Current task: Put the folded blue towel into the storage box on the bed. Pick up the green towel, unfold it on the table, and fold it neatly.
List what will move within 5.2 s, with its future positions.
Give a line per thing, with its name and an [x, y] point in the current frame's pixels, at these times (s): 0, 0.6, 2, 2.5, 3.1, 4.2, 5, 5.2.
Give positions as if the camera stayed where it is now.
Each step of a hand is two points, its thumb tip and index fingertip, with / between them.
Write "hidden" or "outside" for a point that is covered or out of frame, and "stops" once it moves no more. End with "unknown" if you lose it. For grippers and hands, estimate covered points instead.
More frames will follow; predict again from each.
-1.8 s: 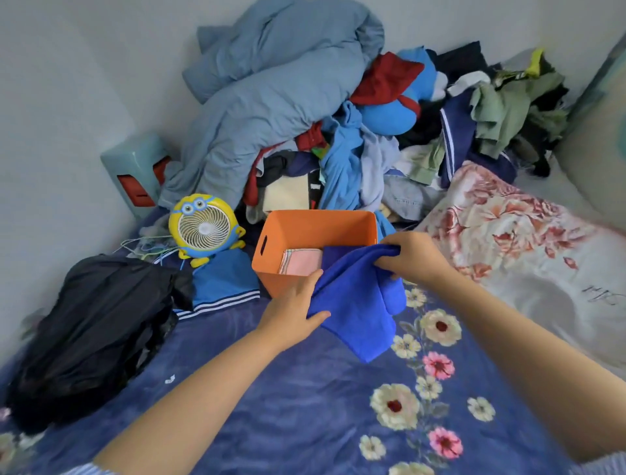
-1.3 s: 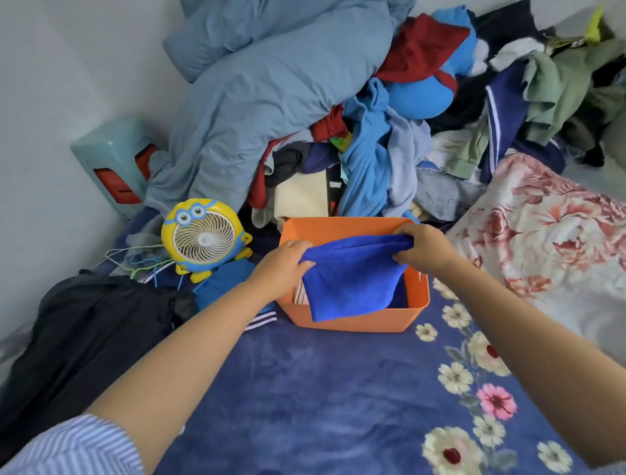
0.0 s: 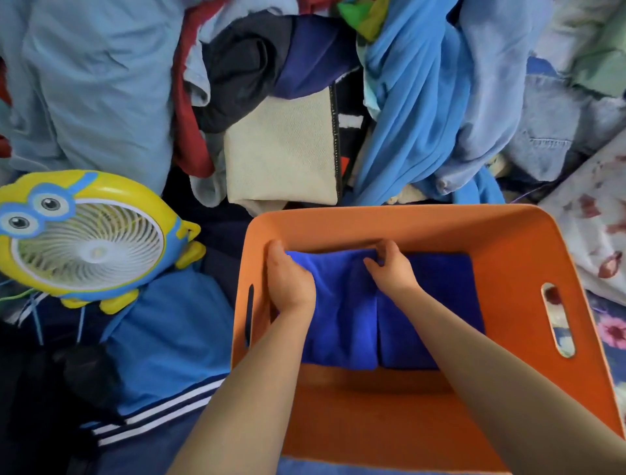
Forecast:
left hand: [286, 260]/[272, 243] [322, 303]/[308, 274] unknown
right hand: [367, 258]/[375, 248] [342, 323]/[341, 284] unknown

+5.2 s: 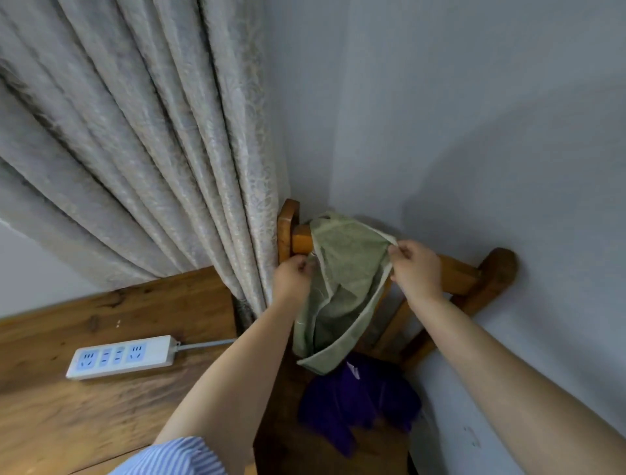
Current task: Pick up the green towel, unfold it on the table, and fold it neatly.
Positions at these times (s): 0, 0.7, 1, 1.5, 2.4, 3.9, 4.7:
green towel: [344, 290] [288, 350] [174, 456] outside outside outside outside
left hand: [309, 261]/[317, 266] [226, 312]/[215, 334] [39, 430]/[49, 420] unknown
right hand: [392, 243]/[383, 255] [337, 266]/[337, 288] [222, 318]/[210, 358] outside outside outside outside

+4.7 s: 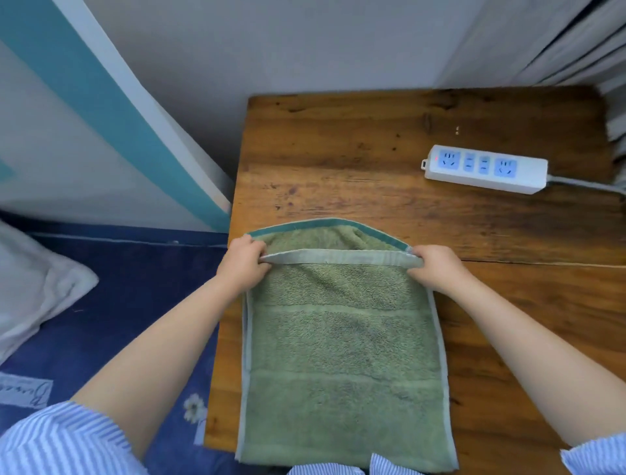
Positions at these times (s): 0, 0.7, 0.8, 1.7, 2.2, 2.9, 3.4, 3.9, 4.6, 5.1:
green towel: [342, 348] [338, 325] [338, 327] [338, 355] [335, 378] [323, 367] [324, 163] [327, 198] [321, 226] [324, 305]
left hand: [270, 261]/[265, 264] [265, 238]/[257, 235] [263, 241]/[255, 239] [254, 261]/[239, 261] [235, 306]/[238, 319] [135, 261]/[147, 251] outside/[19, 81] outside/[55, 25] [178, 281]/[207, 266] [214, 399]/[230, 385]
right hand: [410, 267]/[408, 259] [393, 248]/[388, 251] [396, 248]/[394, 250] [423, 261]/[442, 273] [435, 303]/[443, 300] [534, 286]/[538, 296] outside outside [472, 300]/[458, 281] [431, 426]/[420, 408]

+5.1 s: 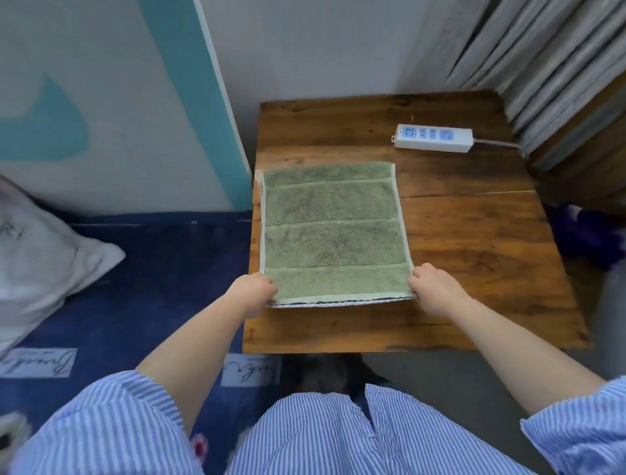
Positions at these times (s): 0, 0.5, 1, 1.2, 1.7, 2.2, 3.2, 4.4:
green towel: [334, 233] [334, 247] [334, 247] [334, 247] [334, 247] [334, 247] [332, 254] [344, 277]
left hand: [259, 293]/[268, 290] [270, 300]/[273, 301] [309, 192]/[304, 178] [310, 194]/[301, 177] [295, 195]/[277, 174] [324, 310]/[314, 295] [279, 316]/[279, 321] [284, 231]/[271, 221]
right hand: [422, 287]/[413, 284] [390, 288]/[397, 287] [338, 197]/[331, 182] [328, 189]/[326, 175] [378, 184]/[384, 169] [383, 284]/[384, 277] [394, 316]/[399, 326] [395, 236]/[408, 226]

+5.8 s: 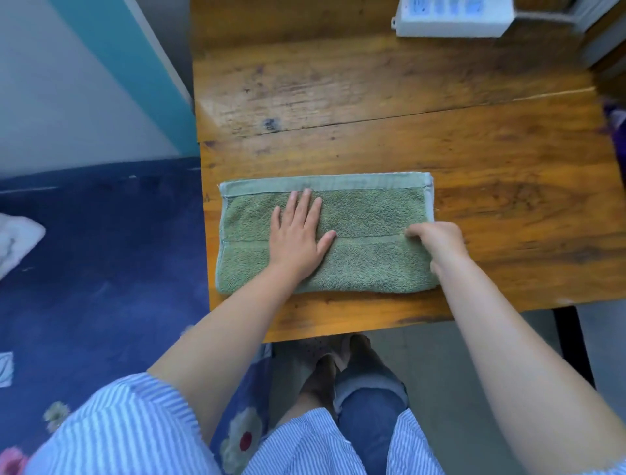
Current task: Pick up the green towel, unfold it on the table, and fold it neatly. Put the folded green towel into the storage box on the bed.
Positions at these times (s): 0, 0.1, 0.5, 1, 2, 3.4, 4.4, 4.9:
green towel: [328, 233] [327, 232] [340, 218] [294, 212] [284, 217] [283, 218] [281, 237] outside
left hand: [332, 228]/[316, 193] [333, 228]/[317, 191] [342, 210]/[323, 176] [255, 242]/[234, 218] [240, 246]/[233, 245] [254, 273]/[249, 265] [258, 313]/[260, 289] outside
right hand: [405, 235]/[407, 232] [405, 231]/[408, 227] [422, 190]/[429, 180] [290, 191]/[297, 176] [309, 168]/[312, 144] [334, 259]/[310, 229] [330, 247]/[298, 241] outside

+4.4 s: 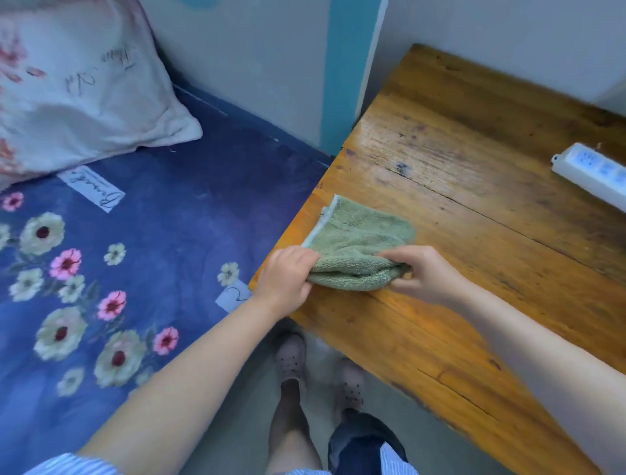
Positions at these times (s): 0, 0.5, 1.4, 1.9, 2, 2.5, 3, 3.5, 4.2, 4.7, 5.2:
green towel: [358, 247] [113, 394] outside outside outside outside outside stops
left hand: [303, 285]/[314, 271] [40, 417]/[43, 381] unknown
right hand: [389, 279]/[369, 258] [170, 368]/[164, 330] outside outside outside outside outside outside outside outside unknown

